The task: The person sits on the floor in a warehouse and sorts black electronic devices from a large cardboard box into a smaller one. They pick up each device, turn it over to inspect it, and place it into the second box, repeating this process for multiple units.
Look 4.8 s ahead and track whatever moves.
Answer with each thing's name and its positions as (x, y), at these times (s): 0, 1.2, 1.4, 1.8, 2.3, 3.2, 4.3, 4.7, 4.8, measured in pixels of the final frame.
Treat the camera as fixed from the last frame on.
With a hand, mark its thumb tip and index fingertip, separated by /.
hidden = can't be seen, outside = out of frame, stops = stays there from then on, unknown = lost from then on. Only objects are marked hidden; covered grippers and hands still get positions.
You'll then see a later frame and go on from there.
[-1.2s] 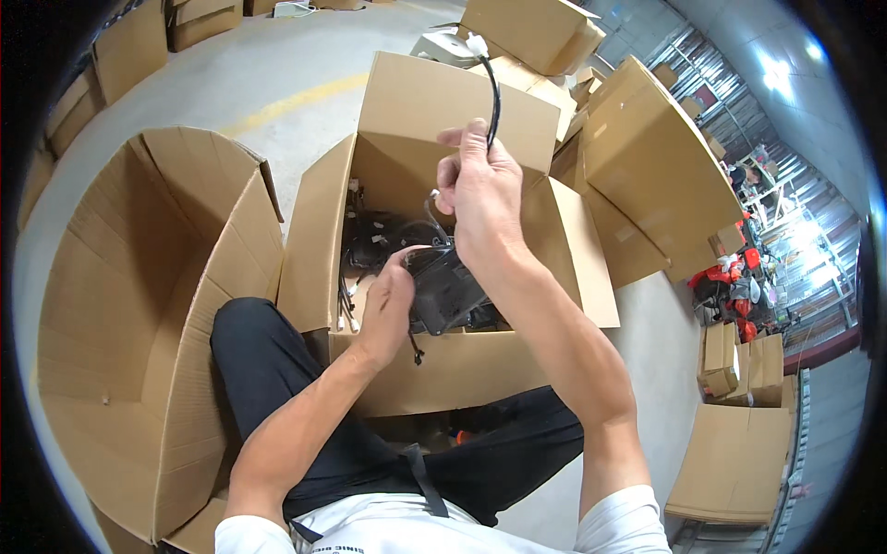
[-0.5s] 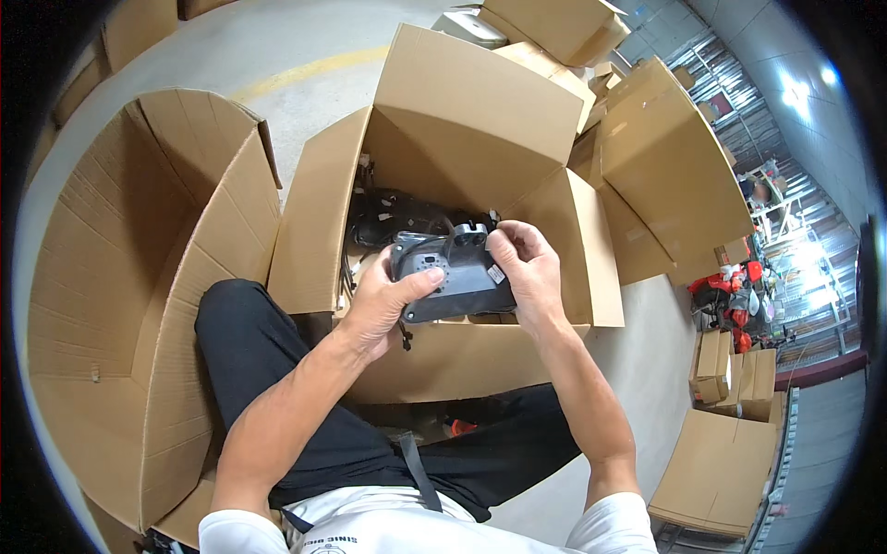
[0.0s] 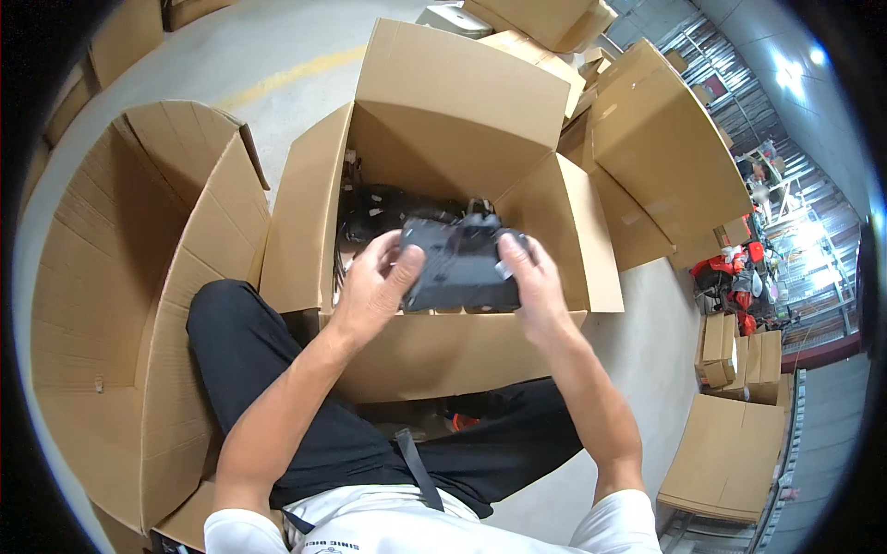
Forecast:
black electronic device with cables: (459, 266) (438, 266) (459, 273) (465, 279) (472, 261) (421, 164) (367, 285) (372, 264) (363, 264)
left hand: (430, 262)/(405, 241) (413, 251)/(410, 238) (409, 279)/(412, 265) (417, 289)/(418, 271) (411, 253)/(412, 227) (439, 164)/(428, 162) (340, 319)/(335, 274) (352, 311)/(347, 297) (369, 327)/(363, 321)
right hand: (507, 238)/(496, 244) (473, 279)/(477, 260) (475, 284)/(483, 260) (482, 287)/(486, 265) (514, 262)/(491, 250) (452, 243)/(442, 229) (390, 277)/(376, 269) (402, 266)/(392, 262) (396, 291)/(387, 289)

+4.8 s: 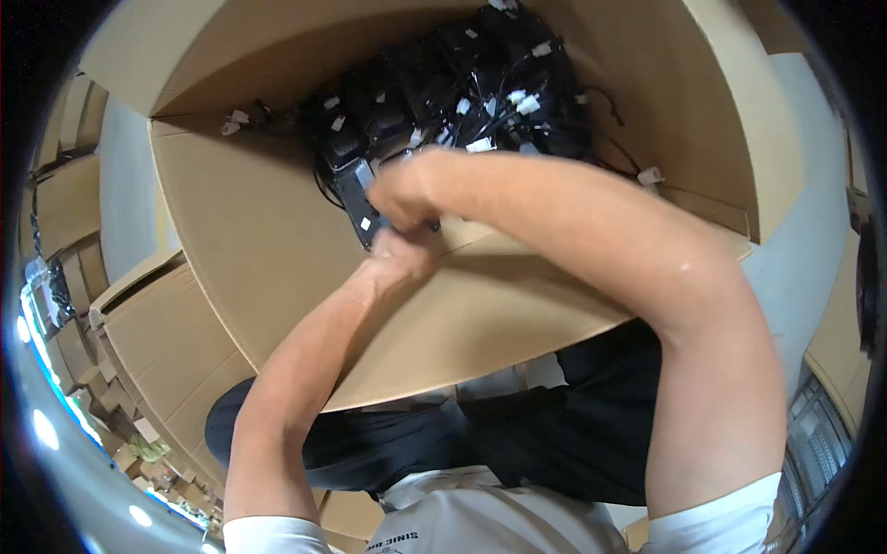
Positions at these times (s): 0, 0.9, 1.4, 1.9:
large empty cardboard box: (175, 360) (175, 360) (228, 376) (233, 382)
left hand: (430, 250)/(423, 240) (163, 433)/(118, 423) (279, 469)/(274, 462) (311, 476)/(295, 453)
right hand: (421, 220)/(414, 215) (537, 354)/(548, 266) (666, 303)/(637, 264) (667, 275)/(641, 250)

